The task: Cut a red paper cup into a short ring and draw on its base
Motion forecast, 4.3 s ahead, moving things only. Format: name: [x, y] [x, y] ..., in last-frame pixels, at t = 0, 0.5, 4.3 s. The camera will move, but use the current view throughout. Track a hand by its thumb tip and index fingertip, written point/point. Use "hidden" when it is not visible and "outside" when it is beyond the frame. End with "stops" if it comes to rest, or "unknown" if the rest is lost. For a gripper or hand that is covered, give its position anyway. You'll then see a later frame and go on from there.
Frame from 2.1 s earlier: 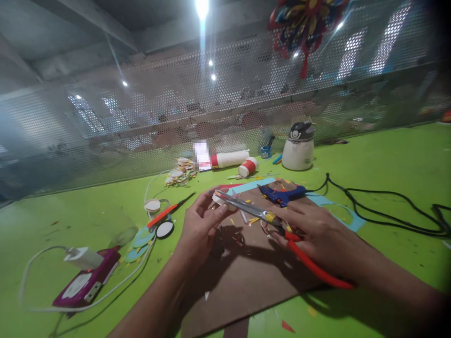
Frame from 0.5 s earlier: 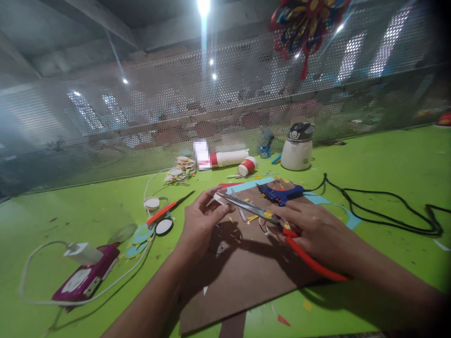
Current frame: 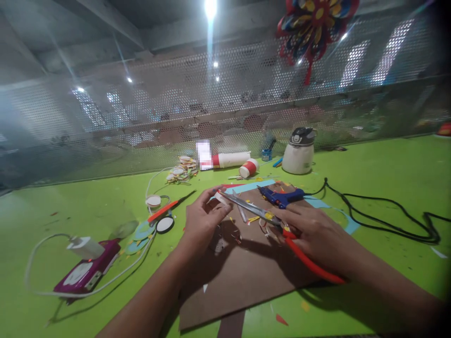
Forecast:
left hand: [234, 204]/[226, 189] [230, 202]/[223, 184] [220, 194]/[217, 184]
right hand: [281, 227]/[263, 210] [278, 222]/[267, 207] [271, 219]/[266, 210]

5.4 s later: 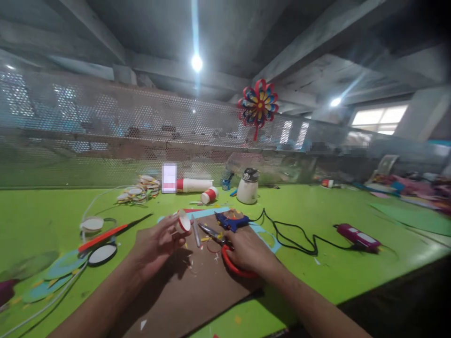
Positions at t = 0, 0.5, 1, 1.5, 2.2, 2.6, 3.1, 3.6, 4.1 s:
short red and white paper cup ring: [183, 223] [185, 227] [187, 231] [193, 233] [189, 231] [187, 230] [191, 239] [189, 228] [180, 222]
scissors with red and yellow handles: [224, 244] [233, 259] [233, 259] [233, 259] [233, 259] [233, 259] [233, 259] [233, 259] [220, 251]
right hand: [226, 248]/[224, 240] [243, 215]/[239, 215] [191, 247]/[187, 241] [197, 246]/[196, 249] [208, 226]/[208, 235] [203, 237]/[199, 230] [194, 246]/[196, 251] [206, 228]/[203, 227] [238, 259]/[226, 243]

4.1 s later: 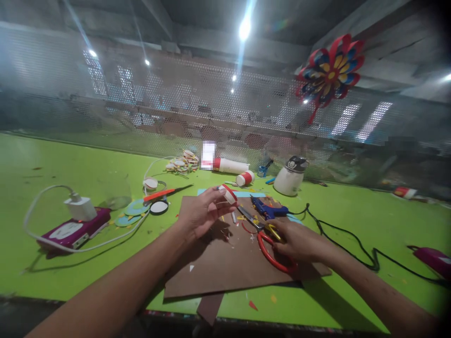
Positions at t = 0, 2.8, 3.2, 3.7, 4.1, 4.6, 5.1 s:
short red and white paper cup ring: [228, 194] [221, 183] [218, 180] [224, 181] [227, 184] [232, 190] [232, 190]
scissors with red and yellow handles: [262, 231] hidden [264, 209] [262, 216] [255, 220] stops
left hand: [228, 192]/[227, 192] [223, 183]/[221, 180] [222, 183]/[215, 172] [230, 195]/[219, 174] [229, 199]/[223, 174] [229, 200]/[232, 179] [229, 200]/[232, 180]

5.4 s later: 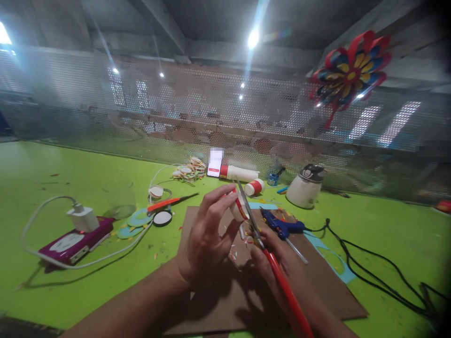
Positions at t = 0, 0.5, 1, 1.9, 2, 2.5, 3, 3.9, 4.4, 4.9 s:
short red and white paper cup ring: [239, 208] [238, 207] [238, 206] [236, 203] [236, 202] [235, 200] [239, 204] [238, 202] [237, 199] [235, 199]
left hand: [236, 218]/[239, 197] [235, 216]/[239, 195] [236, 215]/[239, 194] [237, 215]/[234, 189] [237, 214]/[233, 188] [236, 214]/[230, 185] [241, 221]/[236, 190] [242, 219]/[236, 189] [242, 216]/[233, 187] [243, 213]/[232, 186]

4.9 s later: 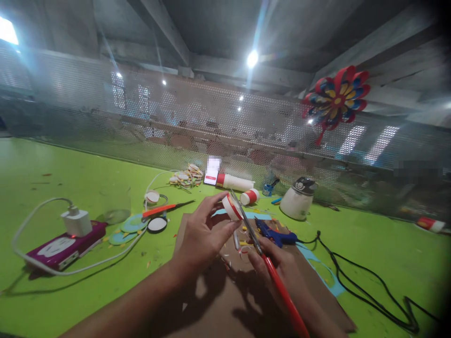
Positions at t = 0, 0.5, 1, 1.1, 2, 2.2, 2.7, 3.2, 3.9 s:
scissors with red and yellow handles: [262, 254] [263, 254] [263, 254] [262, 253] [271, 245] [265, 250] [265, 251] [269, 252] [272, 254]
right hand: [248, 248]/[243, 246] [247, 249]/[243, 249] [247, 249]/[244, 235] [248, 249]/[243, 236] [257, 243]/[249, 237] [252, 249]/[249, 241] [251, 253]/[254, 234] [254, 253]/[256, 231] [255, 252]/[256, 238]

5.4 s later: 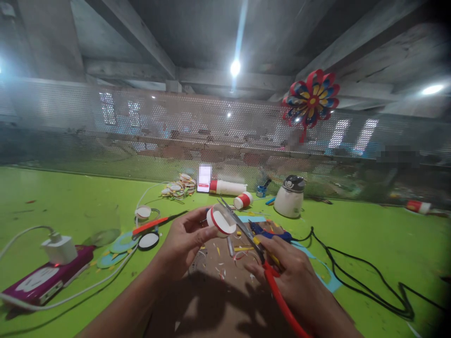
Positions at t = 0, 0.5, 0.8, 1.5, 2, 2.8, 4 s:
short red and white paper cup ring: [221, 222] [225, 226] [223, 227] [220, 227] [223, 231] [219, 230] [224, 240]
left hand: [218, 230]/[222, 210] [221, 234]/[225, 216] [217, 232]/[224, 215] [212, 223]/[225, 218] [213, 225]/[229, 225] [209, 222]/[225, 227] [213, 230]/[232, 244]
right hand: [249, 262]/[250, 246] [250, 265]/[250, 239] [252, 266]/[251, 240] [252, 270]/[250, 240] [254, 269]/[252, 236] [256, 271]/[252, 239] [257, 273]/[250, 243]

